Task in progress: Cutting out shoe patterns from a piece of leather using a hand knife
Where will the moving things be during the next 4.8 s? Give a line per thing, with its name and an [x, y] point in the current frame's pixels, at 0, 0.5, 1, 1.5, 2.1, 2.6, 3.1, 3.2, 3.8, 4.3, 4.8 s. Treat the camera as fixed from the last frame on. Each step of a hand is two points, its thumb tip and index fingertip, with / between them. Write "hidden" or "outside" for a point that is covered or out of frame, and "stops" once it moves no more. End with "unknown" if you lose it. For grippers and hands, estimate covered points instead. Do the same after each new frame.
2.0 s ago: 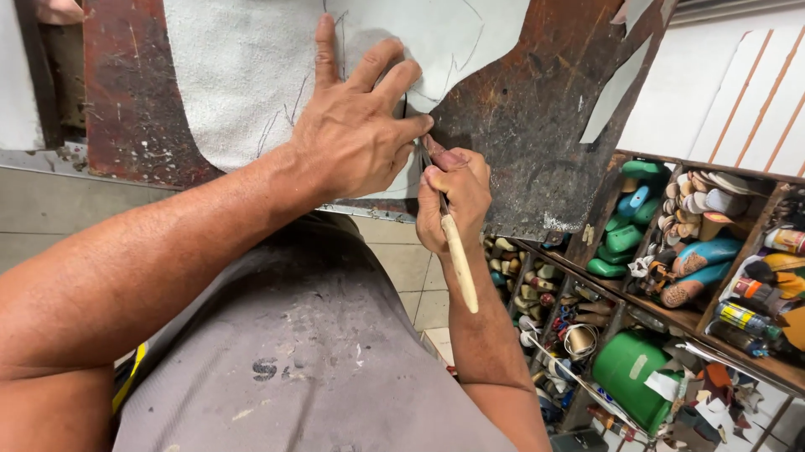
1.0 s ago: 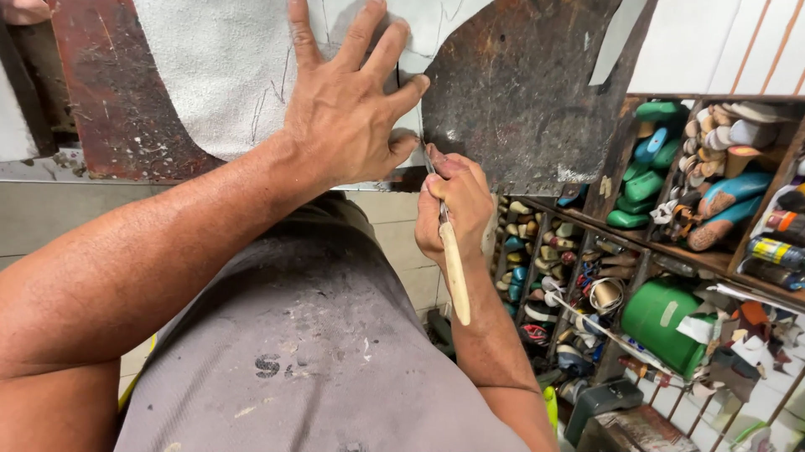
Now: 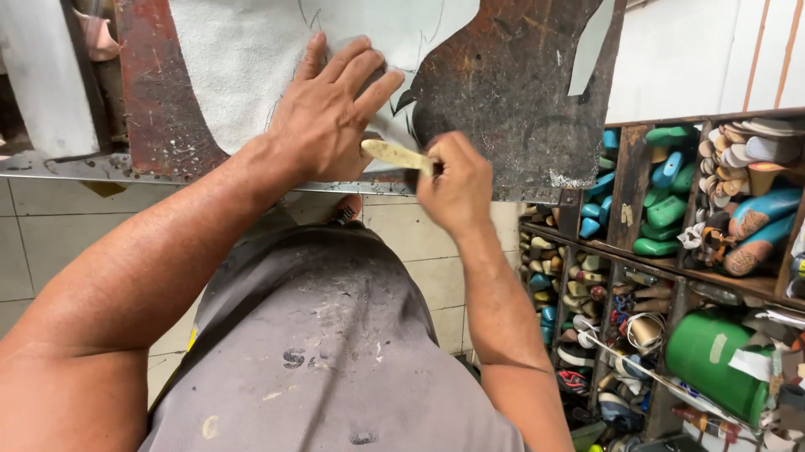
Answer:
knife with cream handle: [415, 161] [579, 51] [633, 132] [465, 172] [354, 147] [342, 149] [304, 175] [302, 179] [313, 200] [349, 168] [348, 153]
large pale grey leather sheet: [314, 50] [314, 50] [314, 50] [334, 31] [316, 24] stops
thin curved leather scrap: [413, 132] [477, 105] [551, 73] stops
left hand: [394, 149]/[397, 75] [381, 144]/[393, 87] [241, 54]/[229, 8] [284, 93]/[302, 45] [282, 68]/[296, 51] [286, 50]/[272, 48] [292, 51]/[281, 46] [296, 55]/[281, 48] [290, 49]/[283, 43] [282, 67]/[295, 37] [286, 69]/[297, 38]
right hand: [435, 158]/[432, 164] [580, 76]/[579, 83] [615, 97]/[583, 111] [397, 137]/[393, 131] [314, 101]/[309, 95] [312, 98]/[310, 98] [293, 116]/[285, 122] [290, 118]/[284, 126] [295, 143]/[288, 151] [297, 121]/[292, 122] [292, 110]/[289, 122]

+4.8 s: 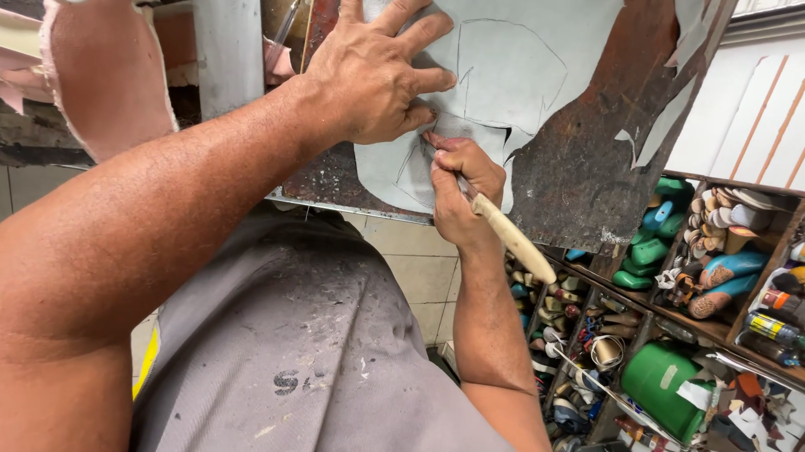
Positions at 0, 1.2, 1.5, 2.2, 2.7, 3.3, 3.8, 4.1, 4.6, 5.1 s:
knife with cream handle: [485, 208] [514, 214] [467, 223] [469, 213] [418, 227] [384, 273] [462, 311] [478, 337] [540, 240] [485, 199]
left hand: [435, 116]/[447, 86] [436, 117]/[454, 82] [433, 114]/[445, 80] [433, 104]/[435, 74] [439, 110]/[438, 76] [437, 109]/[443, 70] [434, 111]/[445, 73] [432, 101]/[456, 42] [400, 172]/[396, 145] [385, 167]/[379, 145]
right hand: [438, 157]/[436, 169] [455, 165]/[464, 169] [434, 165]/[433, 169] [433, 159]/[431, 162] [411, 164]/[407, 169] [387, 206]/[378, 219] [397, 272]/[403, 272] [431, 295]/[432, 301] [468, 221]/[460, 227] [421, 182]/[416, 185]

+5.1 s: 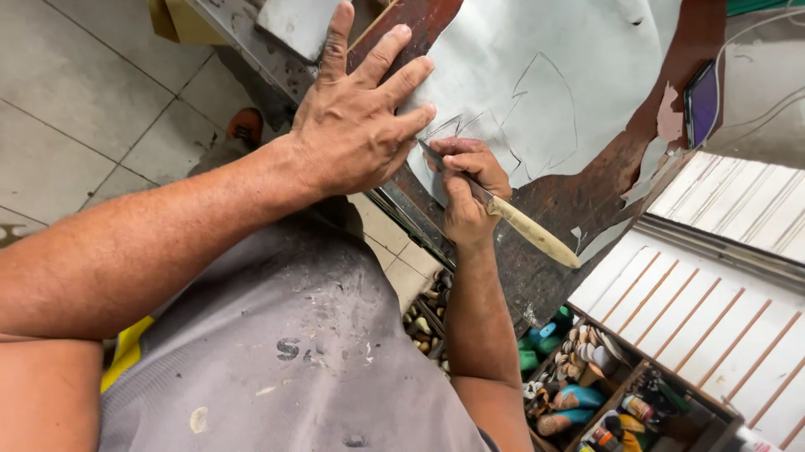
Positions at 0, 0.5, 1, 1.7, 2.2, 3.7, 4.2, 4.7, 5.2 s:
knife with cream handle: [501, 208] [475, 229] [497, 269] [576, 211] [576, 216] [503, 229] [483, 233] [489, 249] [491, 235]
large pale grey leather sheet: [547, 75] [547, 75] [547, 75] [580, 155] [582, 139] [568, 83] [568, 83] [574, 100] [573, 102]
left hand: [424, 137]/[428, 116] [427, 144]/[432, 110] [428, 147]/[436, 108] [432, 168]/[423, 171] [414, 135]/[412, 150] [433, 156]/[447, 136] [433, 150]/[448, 129] [432, 162]/[445, 137] [433, 167]/[442, 161]
right hand: [449, 168]/[448, 165] [440, 181]/[440, 186] [460, 225]/[462, 233] [531, 205]/[532, 199] [522, 212]/[526, 207] [455, 182]/[457, 180] [446, 177]/[444, 182] [450, 198]/[452, 205] [445, 184]/[445, 186]

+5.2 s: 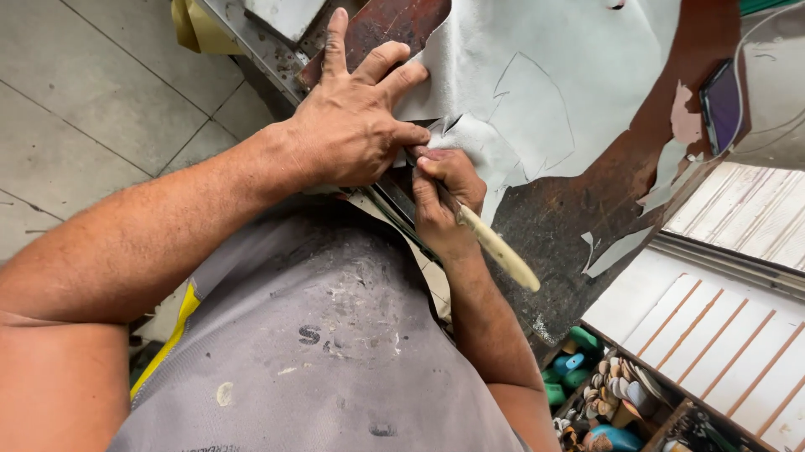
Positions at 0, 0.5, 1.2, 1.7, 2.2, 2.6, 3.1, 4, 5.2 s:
knife with cream handle: [469, 218] [451, 256] [518, 230] [525, 223] [517, 223] [487, 207] [468, 207] [547, 202] [447, 217]
large pale grey leather sheet: [553, 82] [553, 82] [547, 110] [567, 93] [556, 97] [558, 85] [558, 85] [569, 90] [601, 88]
left hand: [409, 149]/[421, 145] [408, 148]/[427, 131] [395, 174]/[377, 171] [453, 65]/[472, 35] [418, 151]/[435, 124] [412, 132]/[429, 121] [420, 135]/[433, 122] [404, 119]/[406, 128] [470, 83]/[485, 52]
right hand: [421, 165]/[421, 167] [420, 191]/[417, 191] [461, 183]/[472, 183] [461, 181]/[472, 188] [463, 185]/[456, 180] [441, 159]/[437, 159] [430, 155]/[429, 155] [495, 175]/[504, 164] [467, 197]/[473, 201]

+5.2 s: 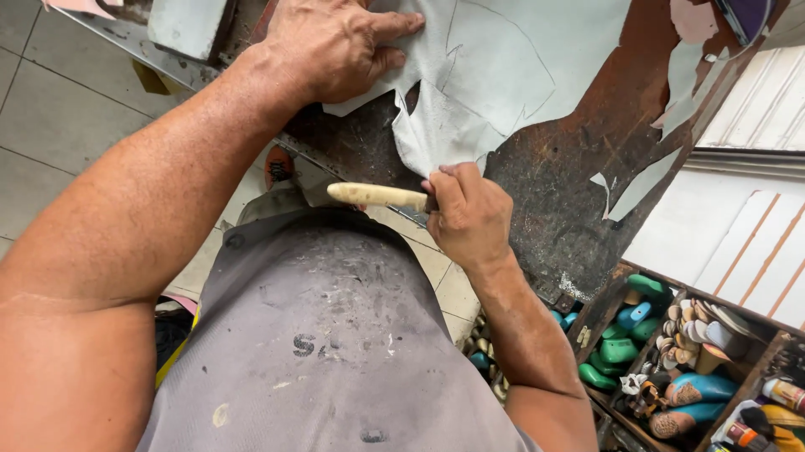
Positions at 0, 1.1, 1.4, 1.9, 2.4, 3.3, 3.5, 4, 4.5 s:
knife with cream handle: [413, 200] [444, 88] [477, 99] [542, 98] [518, 97] [507, 134] [518, 142] [448, 144] [445, 183]
pale grey leather shoe pattern piece: [440, 132] [407, 154] [415, 159] [415, 159] [415, 159] [415, 159] [415, 159] [408, 162] [409, 182]
left hand: [404, 57]/[415, 19] [417, 44]/[419, 27] [415, 48]/[412, 30] [420, 88]/[425, 6] [413, 93]/[421, 13] [417, 83]/[424, 14] [420, 82]/[424, 11] [421, 66]/[418, 31] [417, 62]/[407, 24]
right hand: [428, 175]/[435, 178] [434, 125]/[436, 121] [454, 124]/[465, 130] [469, 92]/[472, 90] [453, 87]/[462, 92] [458, 98]/[471, 115] [471, 104]/[481, 120] [470, 137]/[467, 130] [453, 199]/[447, 190]

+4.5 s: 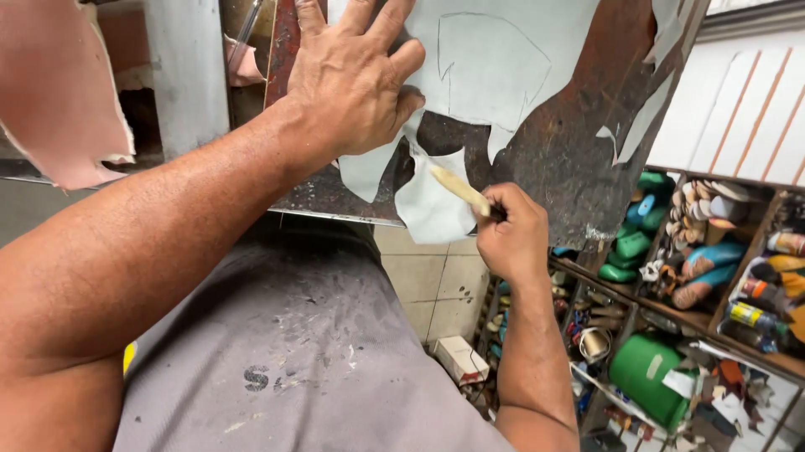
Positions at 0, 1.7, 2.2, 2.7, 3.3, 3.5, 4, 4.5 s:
knife with cream handle: [475, 198] [575, 181] [643, 157] [598, 134] [528, 157] [491, 162] [428, 202] [460, 241]
pale grey leather shoe pattern piece: [436, 201] [482, 180] [507, 139] [531, 155] [393, 266] [273, 274] outside outside
left hand: [422, 100]/[399, 64] [511, 154]/[497, 61] [500, 128]/[532, 90] [514, 181]/[536, 138] [384, 250]/[384, 236] [261, 269]/[265, 257] outside outside
right hand: [486, 210]/[481, 206] [522, 177]/[545, 191] [582, 157]/[610, 153] [540, 154]/[563, 134] [499, 184]/[503, 169] [480, 190]/[483, 169] [401, 213]/[416, 197] [444, 245]/[457, 243]

